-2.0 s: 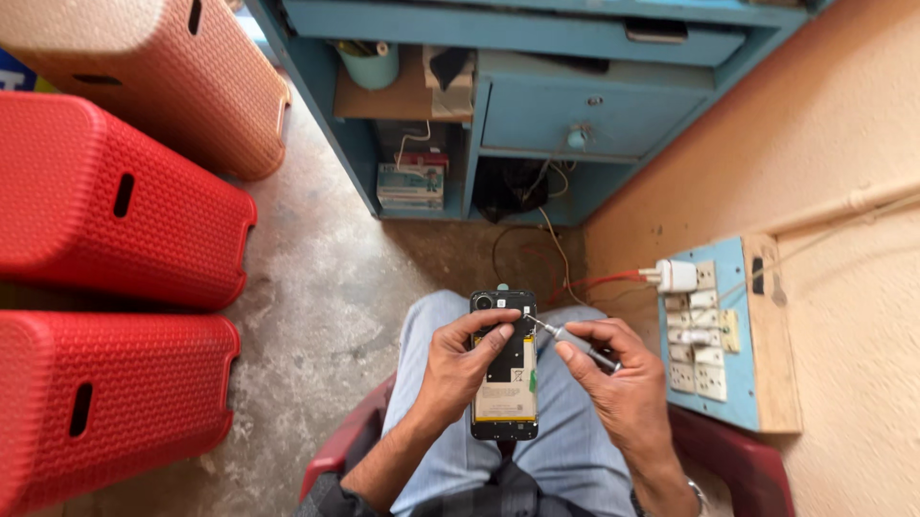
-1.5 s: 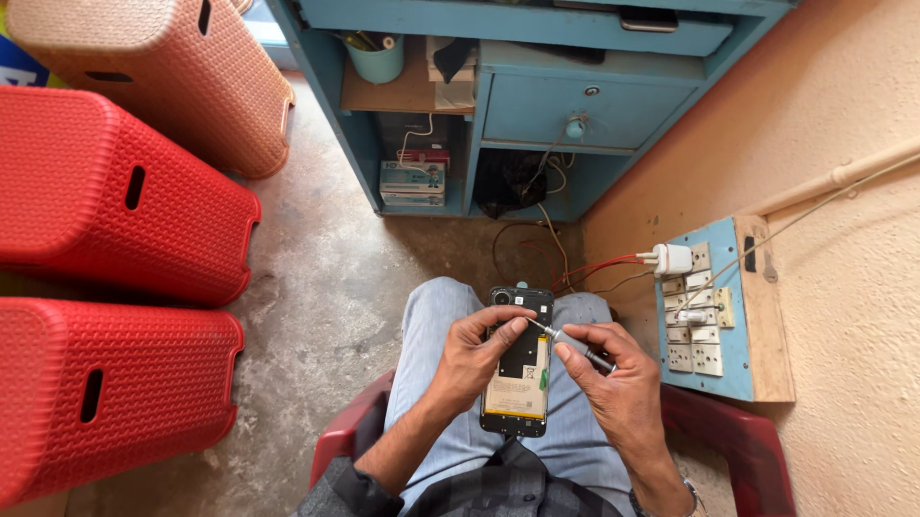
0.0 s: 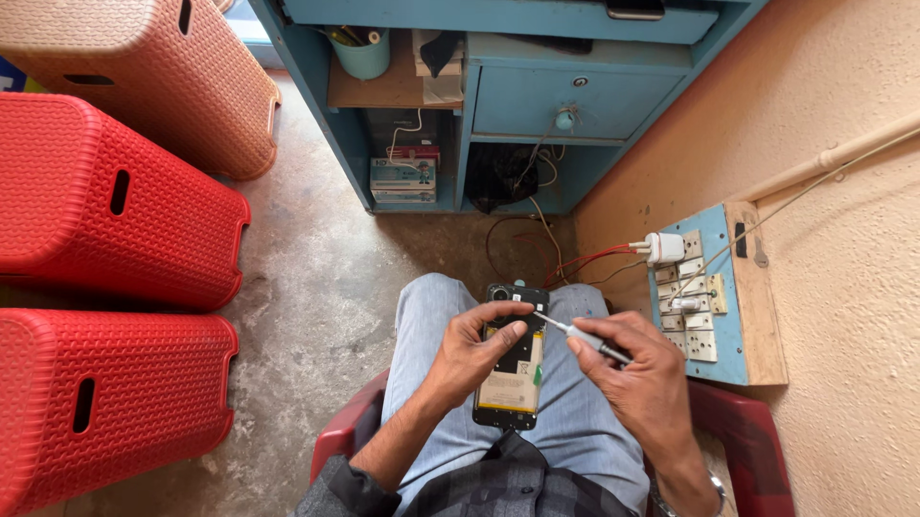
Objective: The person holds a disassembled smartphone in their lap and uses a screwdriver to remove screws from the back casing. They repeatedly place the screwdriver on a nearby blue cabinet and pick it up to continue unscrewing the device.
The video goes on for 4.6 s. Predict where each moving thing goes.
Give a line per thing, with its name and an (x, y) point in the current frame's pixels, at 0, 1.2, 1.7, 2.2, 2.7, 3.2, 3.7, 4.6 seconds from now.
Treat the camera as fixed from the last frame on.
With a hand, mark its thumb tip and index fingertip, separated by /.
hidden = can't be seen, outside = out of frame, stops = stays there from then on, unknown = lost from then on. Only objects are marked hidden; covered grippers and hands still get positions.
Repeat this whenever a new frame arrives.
black smartphone with exposed battery: (512, 359) (511, 356) (514, 345) (513, 342) (514, 339) (511, 334) (516, 364) (551, 368)
small silver screwdriver: (584, 337) (568, 349) (558, 346) (560, 346) (559, 346) (560, 344) (572, 330) (597, 327)
left hand: (522, 327)/(531, 312) (518, 332)/(528, 315) (515, 330)/(527, 313) (513, 327)/(526, 310) (513, 329)/(524, 312) (512, 332)/(525, 315) (522, 337)/(528, 302) (339, 368)/(352, 359)
right hand: (571, 346)/(577, 321) (554, 356)/(563, 339) (547, 347)/(557, 335) (544, 346)/(558, 321) (545, 337)/(554, 320) (547, 340)/(557, 321) (550, 330)/(548, 319) (576, 327)/(570, 329)

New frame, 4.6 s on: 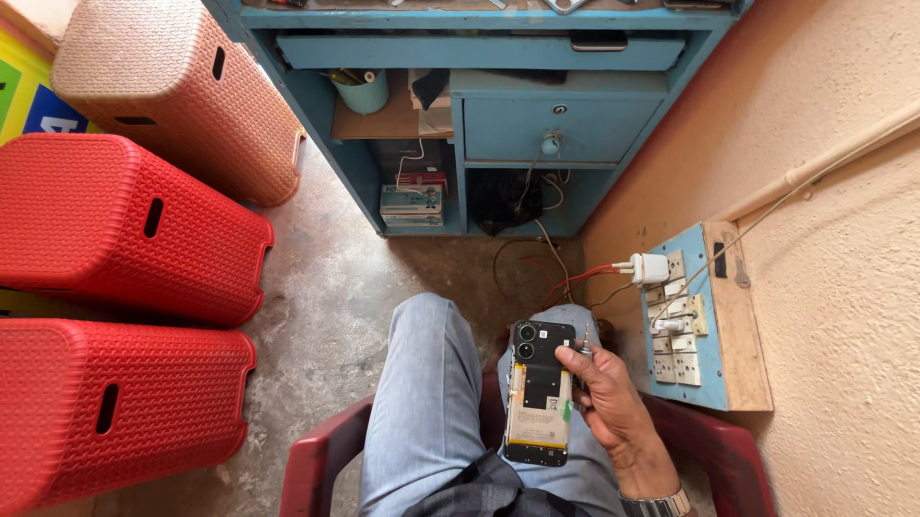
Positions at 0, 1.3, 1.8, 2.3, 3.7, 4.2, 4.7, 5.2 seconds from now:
black smartphone with exposed battery: (539, 393) (528, 398) (568, 395) (598, 408) (573, 397) (568, 396) (566, 393) (560, 386)
small silver screwdriver: (585, 353) (575, 354) (621, 361) (654, 380) (629, 361) (623, 361) (621, 356) (614, 349)
open charger box with white cable: hidden hidden (211, 295) (447, 192) (43, 421) hidden hidden hidden
left hand: (338, 388)/(352, 379) (367, 350)/(379, 341) (356, 248)/(373, 238) (472, 213)/(487, 205) (313, 344)/(323, 331) (321, 394)/(328, 386) (328, 396)/(335, 387) (272, 376)/(281, 354)
right hand: (563, 353)/(558, 355) (551, 356)/(545, 354) (597, 357)/(593, 355) (632, 374)/(628, 369) (603, 361)/(602, 356) (598, 357)/(594, 355) (595, 353)/(592, 352) (587, 347)/(583, 345)

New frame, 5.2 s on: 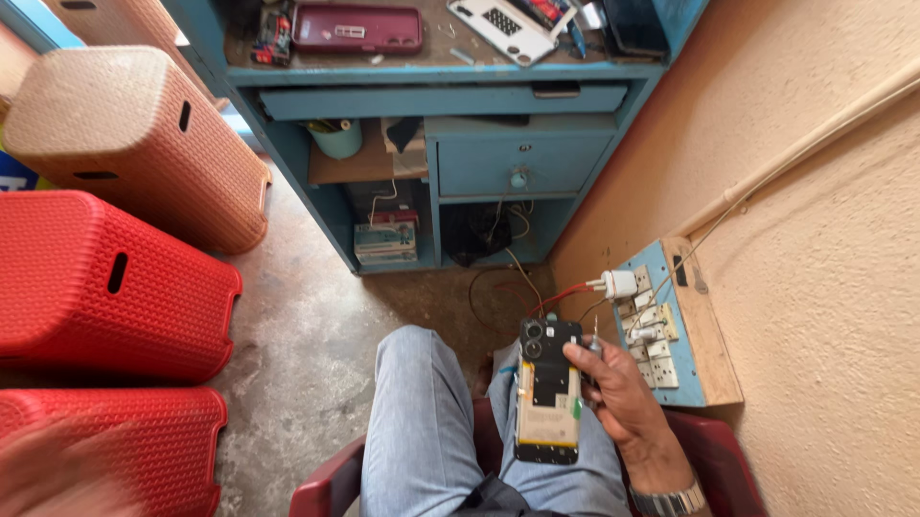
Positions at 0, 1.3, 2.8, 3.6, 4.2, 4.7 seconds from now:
black smartphone with exposed battery: (549, 392) (489, 379) (475, 362) (493, 383) (492, 388) (490, 394)
small silver screwdriver: (595, 350) (581, 317) hidden (544, 354) (537, 364) (541, 372)
left hand: (265, 411)/(271, 389) (484, 337)/(491, 337) (469, 343)/(466, 319) (488, 346)/(499, 333) (489, 350)/(500, 346) (491, 358)/(501, 353)
right hand: (571, 351)/(566, 350) (571, 318)/(568, 293) outside (532, 360)/(538, 342) (526, 372)/(531, 353) (530, 377)/(531, 358)

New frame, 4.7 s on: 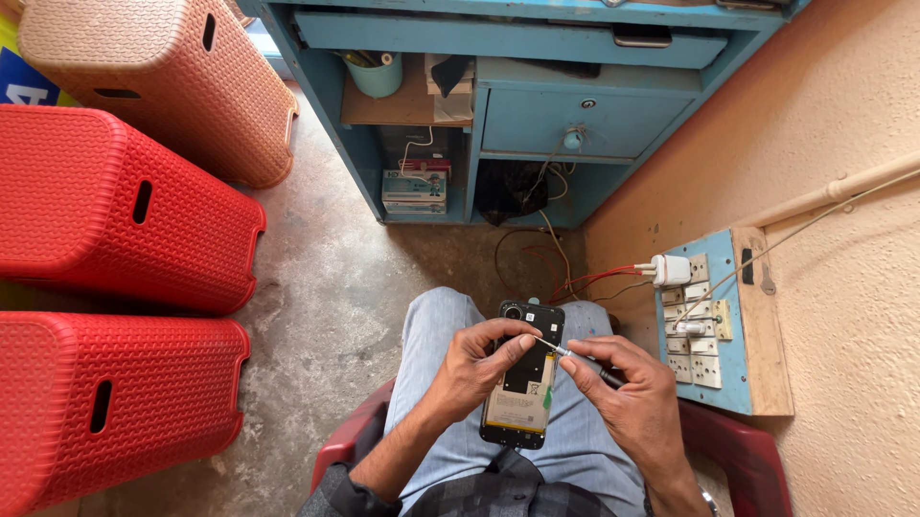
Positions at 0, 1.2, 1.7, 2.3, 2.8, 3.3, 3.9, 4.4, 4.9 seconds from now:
black smartphone with exposed battery: (522, 376) (518, 373) (518, 362) (518, 345) (517, 340) (513, 339) (506, 368) (531, 372) (536, 373)
small silver screwdriver: (581, 362) (541, 372) (525, 367) (536, 372) (538, 370) (540, 378) (562, 352) (579, 334) (585, 336)
left hand: (528, 340)/(537, 335) (530, 358)/(494, 279) (533, 364)/(489, 286) (521, 351)/(489, 286) (521, 354)/(486, 286) (516, 349)/(483, 286) (509, 346)/(455, 277) (510, 333)/(472, 277) (479, 317)/(439, 291)
right hand: (568, 366)/(571, 345) (531, 382)/(536, 360) (523, 377)/(534, 363) (525, 370)/(532, 357) (526, 372)/(533, 347) (522, 374)/(536, 351) (559, 363)/(551, 336) (554, 335)/(549, 331) (562, 335)/(557, 329)

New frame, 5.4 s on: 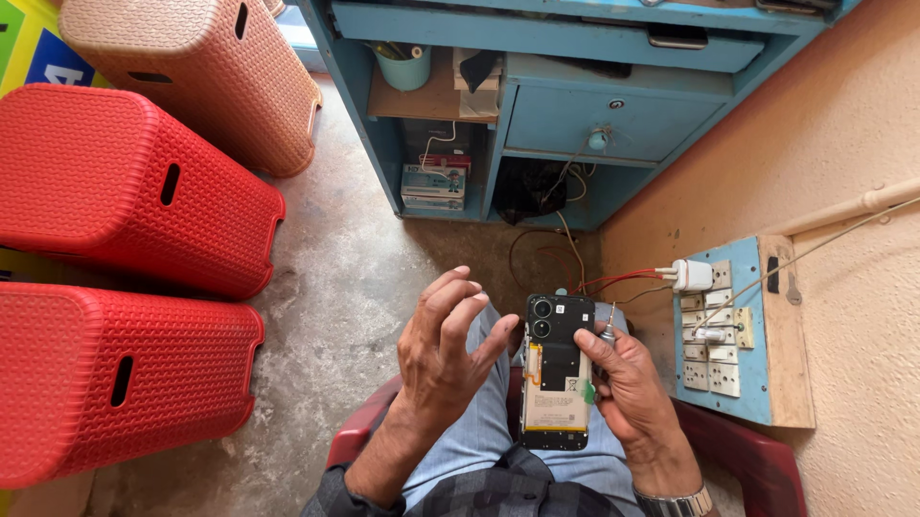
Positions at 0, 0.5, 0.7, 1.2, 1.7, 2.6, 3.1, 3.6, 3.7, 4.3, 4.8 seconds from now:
black smartphone with exposed battery: (556, 373) (562, 368) (565, 367) (545, 351) (501, 324) (494, 332) (507, 319) (526, 367) (523, 370) (525, 374) (536, 390)
small silver screwdriver: (608, 337) (612, 334) (616, 333) (598, 319) (609, 184) outside (579, 243) (582, 357) (582, 362) (579, 358) (557, 355)
left hand: (514, 318)/(483, 296) (466, 297)/(457, 303) (450, 293)/(447, 295) (522, 314)/(520, 293) (499, 281)/(502, 276) (489, 296)/(502, 287) (505, 288)/(518, 277) (533, 336)/(541, 320) (530, 337)/(540, 325) (532, 341)/(542, 336) (547, 367)/(550, 357)
right hand: (585, 337)/(576, 331) (590, 332)/(580, 330) (592, 330)/(583, 324) (572, 317)/(570, 314) (597, 193)/(598, 158) outside (571, 254)/(579, 235) (564, 364)/(572, 340) (563, 370)/(570, 346) (583, 364)/(574, 343) (565, 356)/(558, 344)

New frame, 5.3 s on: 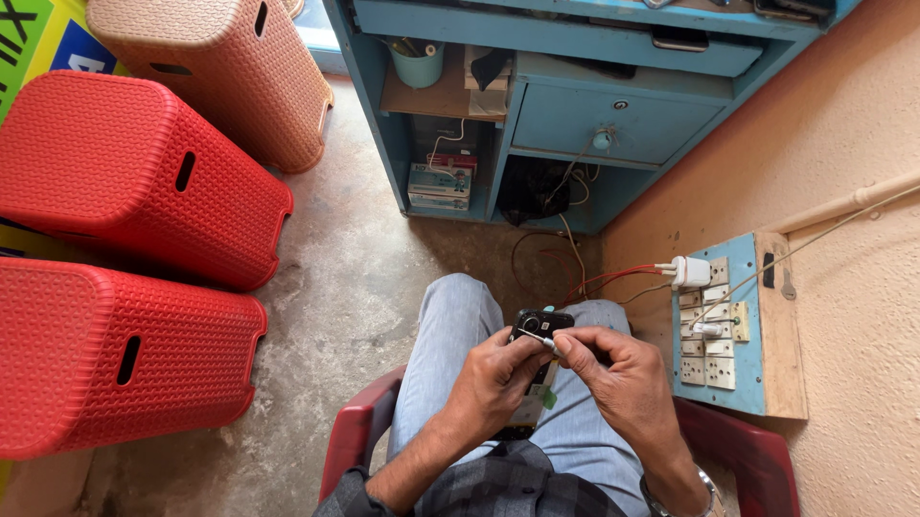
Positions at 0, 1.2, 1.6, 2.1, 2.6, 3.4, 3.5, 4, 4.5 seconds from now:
black smartphone with exposed battery: (535, 376) (527, 344) (526, 345) (528, 342) stops
left hand: (544, 358)/(550, 348) (521, 371)/(537, 339) (515, 369)/(533, 340) (518, 381)/(537, 343) (519, 366)/(536, 339) stops
right hand: (564, 344)/(555, 335) (545, 360)/(564, 335) (545, 351)/(551, 340) (549, 359)/(558, 335) (548, 356)/(554, 345) (548, 351)/(556, 341) stops

